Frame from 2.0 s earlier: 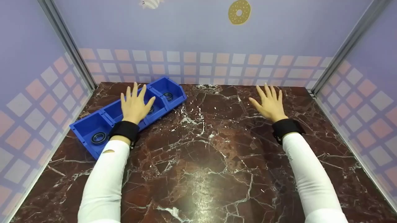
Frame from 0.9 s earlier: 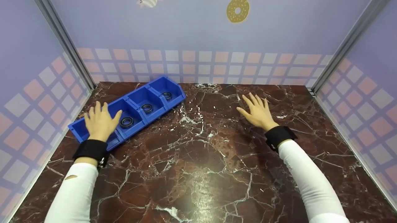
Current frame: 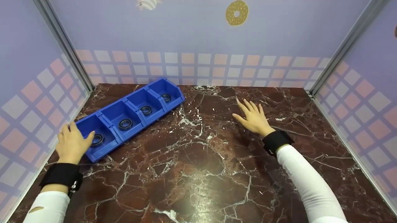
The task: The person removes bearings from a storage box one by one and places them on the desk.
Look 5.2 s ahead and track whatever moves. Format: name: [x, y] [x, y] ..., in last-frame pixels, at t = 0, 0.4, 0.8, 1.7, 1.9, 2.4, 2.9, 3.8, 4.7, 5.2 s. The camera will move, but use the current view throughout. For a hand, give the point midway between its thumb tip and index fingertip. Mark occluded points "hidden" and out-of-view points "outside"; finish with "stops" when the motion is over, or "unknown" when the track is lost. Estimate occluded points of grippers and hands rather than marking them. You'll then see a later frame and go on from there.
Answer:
blue four-compartment storage box: [129, 118] [129, 118] [129, 118] [129, 118] [129, 118] [133, 118] [138, 118] [146, 118] [158, 120] [164, 121]
black and silver ball bearing: [166, 98] [166, 98] [166, 98] [166, 98] [166, 98] [171, 100] [177, 101] [184, 103] [198, 109] [204, 112]
left hand: [82, 123] [76, 130] [83, 143] [83, 144] [83, 144] [86, 142] [89, 138] [96, 132] [105, 129] [111, 130]

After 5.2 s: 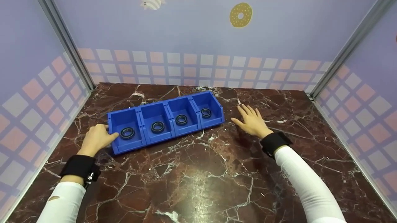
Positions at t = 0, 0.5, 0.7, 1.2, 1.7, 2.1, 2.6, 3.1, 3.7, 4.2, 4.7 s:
blue four-compartment storage box: [166, 121] [173, 123] [174, 124] [180, 124] [184, 124] [188, 123] [192, 122] [197, 124] [203, 126] [205, 127] [206, 128]
black and silver ball bearing: [206, 113] [212, 116] [214, 117] [219, 119] [224, 120] [227, 121] [231, 122] [237, 125] [242, 128] [245, 130] [247, 132]
left hand: [113, 130] [118, 128] [119, 129] [124, 127] [129, 125] [133, 123] [138, 120] [143, 119] [148, 119] [150, 120] [151, 121]
right hand: [233, 110] [232, 110] [231, 111] [231, 113] [233, 114] [236, 114] [240, 117] [246, 120] [252, 124] [255, 126] [258, 128]

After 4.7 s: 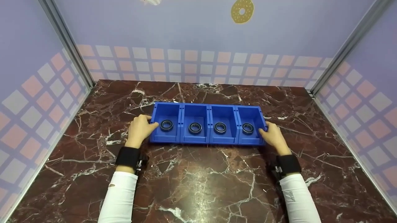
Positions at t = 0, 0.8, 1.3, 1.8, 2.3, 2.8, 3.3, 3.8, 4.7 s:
right hand: [259, 124] [260, 125] [260, 125] [259, 123] [258, 118] [248, 118] [245, 122] [244, 125] [244, 128]

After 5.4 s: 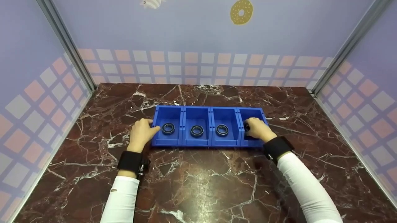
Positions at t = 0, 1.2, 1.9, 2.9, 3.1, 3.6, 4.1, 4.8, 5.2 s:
black and silver ball bearing: [249, 128] [250, 122] [252, 118] [254, 118] [254, 120] [256, 123] [257, 128] [259, 135] [261, 140]
right hand: [244, 127] [245, 120] [246, 117] [247, 117] [247, 118] [249, 121] [250, 126] [251, 133] [253, 138]

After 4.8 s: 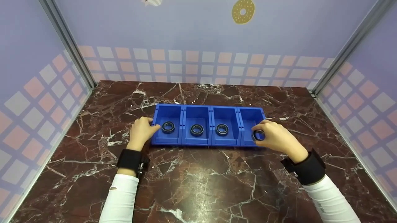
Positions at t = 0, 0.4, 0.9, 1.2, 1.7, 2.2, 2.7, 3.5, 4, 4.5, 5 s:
black and silver ball bearing: [259, 135] [261, 139] [263, 146] [262, 150] [262, 156] [261, 162] [261, 166] [259, 172] stops
right hand: [251, 133] [253, 138] [255, 144] [255, 148] [255, 154] [253, 161] [253, 165] [252, 170] stops

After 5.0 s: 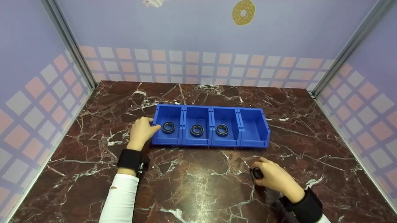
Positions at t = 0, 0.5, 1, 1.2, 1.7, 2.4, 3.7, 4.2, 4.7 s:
right hand: [251, 172] [250, 172] [251, 171] [250, 171] [250, 167] [249, 157] [244, 140] [240, 133] [235, 126]

